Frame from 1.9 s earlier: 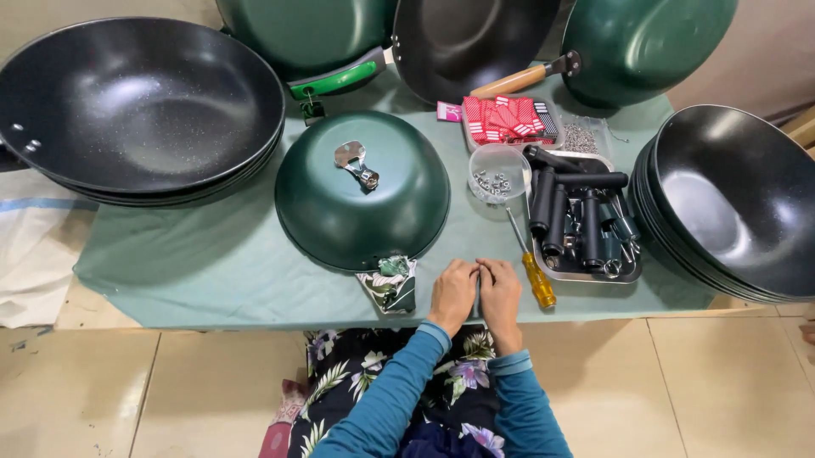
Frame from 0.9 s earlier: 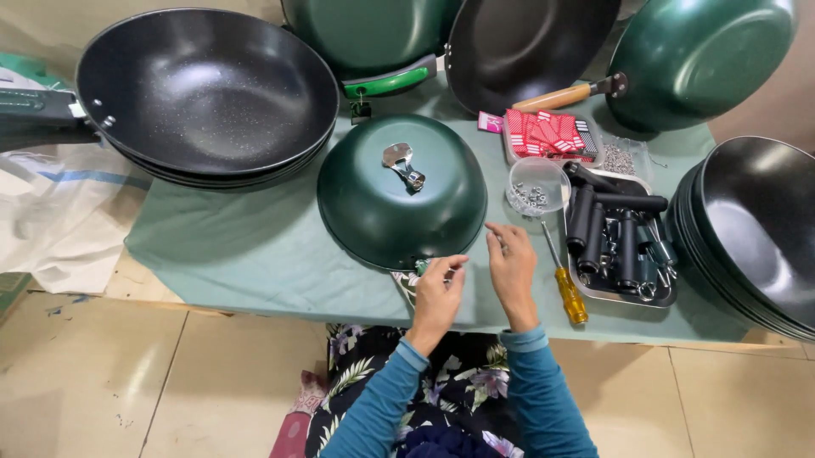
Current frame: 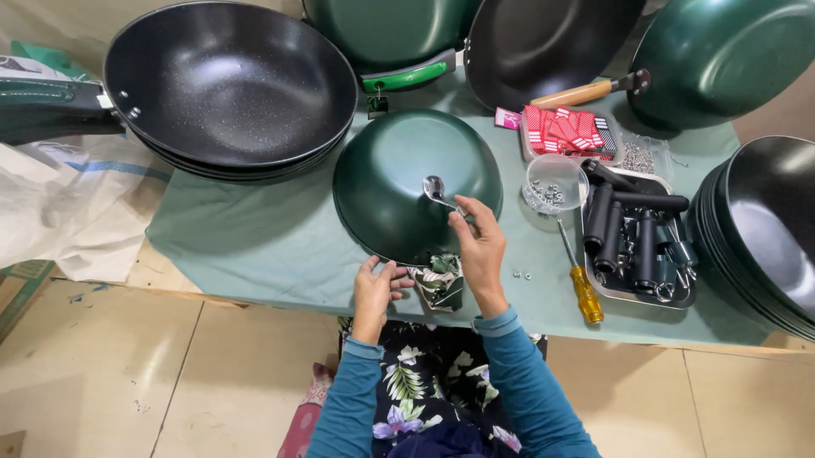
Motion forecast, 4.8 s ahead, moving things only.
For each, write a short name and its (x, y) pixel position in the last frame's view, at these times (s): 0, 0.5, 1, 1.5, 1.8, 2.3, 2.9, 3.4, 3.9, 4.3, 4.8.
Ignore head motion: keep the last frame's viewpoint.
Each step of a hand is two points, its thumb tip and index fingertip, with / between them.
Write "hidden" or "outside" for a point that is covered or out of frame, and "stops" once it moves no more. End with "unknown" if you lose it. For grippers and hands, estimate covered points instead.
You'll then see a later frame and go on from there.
small green wok without handle: (416, 187) (421, 183) (438, 170) (436, 195) (433, 197) (431, 197) (432, 197) (431, 196) (433, 196) (427, 196) (426, 197)
metal handle bracket: (442, 196) (461, 259) (491, 271) (478, 264) (465, 268) (456, 272) (455, 274) (454, 275) (454, 276) (448, 279) (446, 280)
left hand: (389, 261)/(374, 259) (399, 254)/(387, 251) (425, 249)/(413, 228) (420, 253)/(437, 267) (412, 254)/(446, 261) (427, 257)/(451, 264) (447, 266)/(452, 257) (446, 266)/(451, 258) (447, 267)/(452, 258) (443, 262)/(441, 255) (443, 262)/(441, 252)
right hand: (454, 214)/(458, 198) (480, 280)/(483, 267) (500, 309)/(511, 291) (488, 313)/(486, 290) (474, 317)/(470, 294) (463, 319)/(459, 297) (461, 320)/(458, 297) (462, 319)/(458, 298) (462, 319)/(457, 298) (527, 273)/(528, 258) (515, 266)/(519, 269)

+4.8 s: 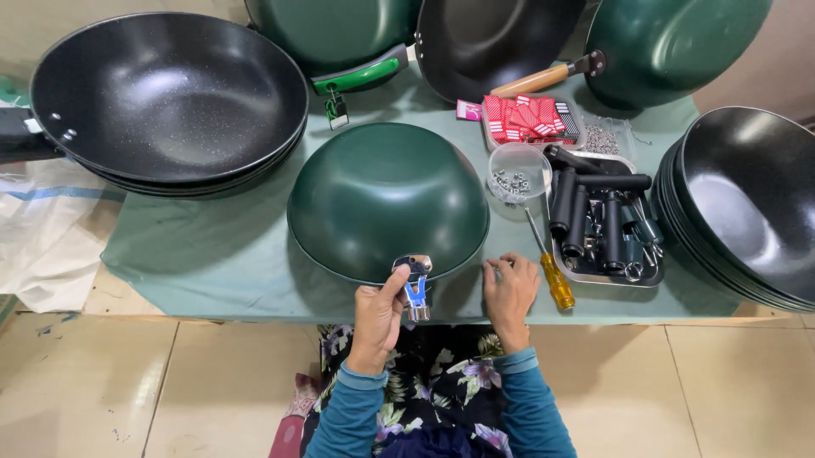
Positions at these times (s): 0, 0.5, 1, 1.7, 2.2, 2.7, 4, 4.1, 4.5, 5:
small silver nut: (500, 269) (500, 269) (500, 269) (500, 269) hidden hidden hidden hidden hidden (407, 261)
right hand: (485, 263)/(489, 265) (425, 271)/(427, 254) (415, 262)/(414, 240) (426, 278)/(421, 251) (470, 266)/(462, 259) (496, 270)/(496, 269) (408, 263)/(400, 250) (407, 261)/(398, 249) (410, 260)/(401, 252) (411, 260)/(408, 252)

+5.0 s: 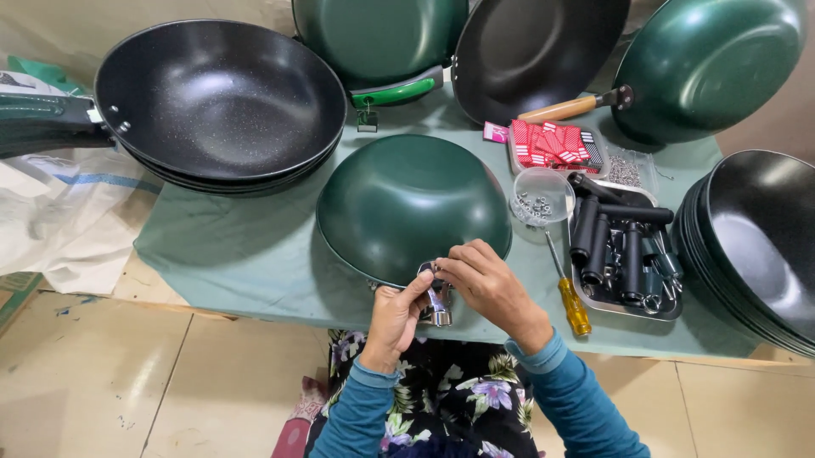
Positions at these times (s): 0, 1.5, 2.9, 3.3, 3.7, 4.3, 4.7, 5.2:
small green wok without handle: (413, 210) (414, 213) (415, 215) (415, 215) (415, 217) (412, 223) (411, 221) (405, 229)
metal handle bracket: (436, 296) (437, 294) (436, 299) (434, 300) (431, 299) (421, 311) (412, 308) (412, 308)
left hand: (427, 278)/(428, 267) (426, 278)/(427, 270) (427, 281)/(426, 268) (424, 281)/(425, 269) (424, 286)/(422, 275) (406, 300)/(409, 294) (393, 315)/(377, 297) (438, 283)/(441, 263)
right hand: (439, 266)/(436, 258) (478, 274)/(444, 275) (435, 269)/(440, 270) (432, 272)/(438, 269) (482, 280)/(480, 280) (464, 292)/(462, 287) (462, 292)/(459, 287) (479, 296)/(475, 286)

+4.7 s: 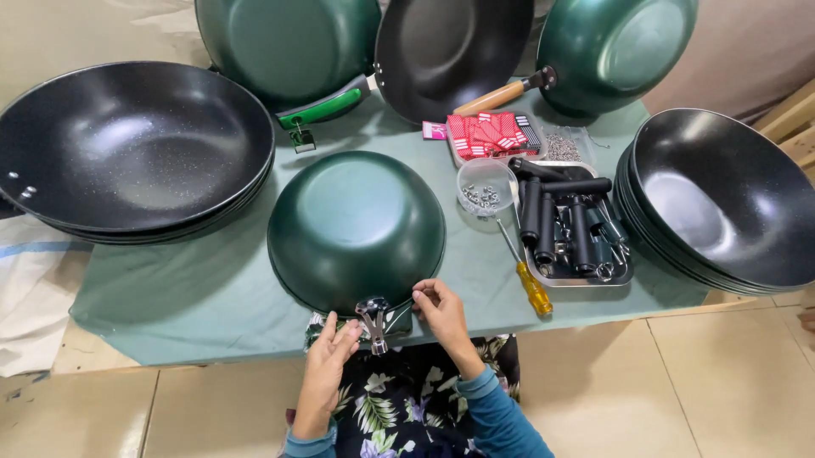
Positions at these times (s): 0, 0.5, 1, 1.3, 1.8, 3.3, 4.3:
left hand: (352, 333)/(336, 317) (384, 294)/(386, 272) (472, 202)/(472, 199) (471, 194)/(470, 193) (466, 192)/(463, 192) (477, 201)/(466, 184) (439, 260)/(435, 256)
right hand: (417, 295)/(414, 291) (433, 297)/(429, 288) (505, 211)/(501, 208) (496, 199)/(493, 203) (492, 202)/(487, 204) (487, 201)/(488, 204) (445, 246)/(444, 246)

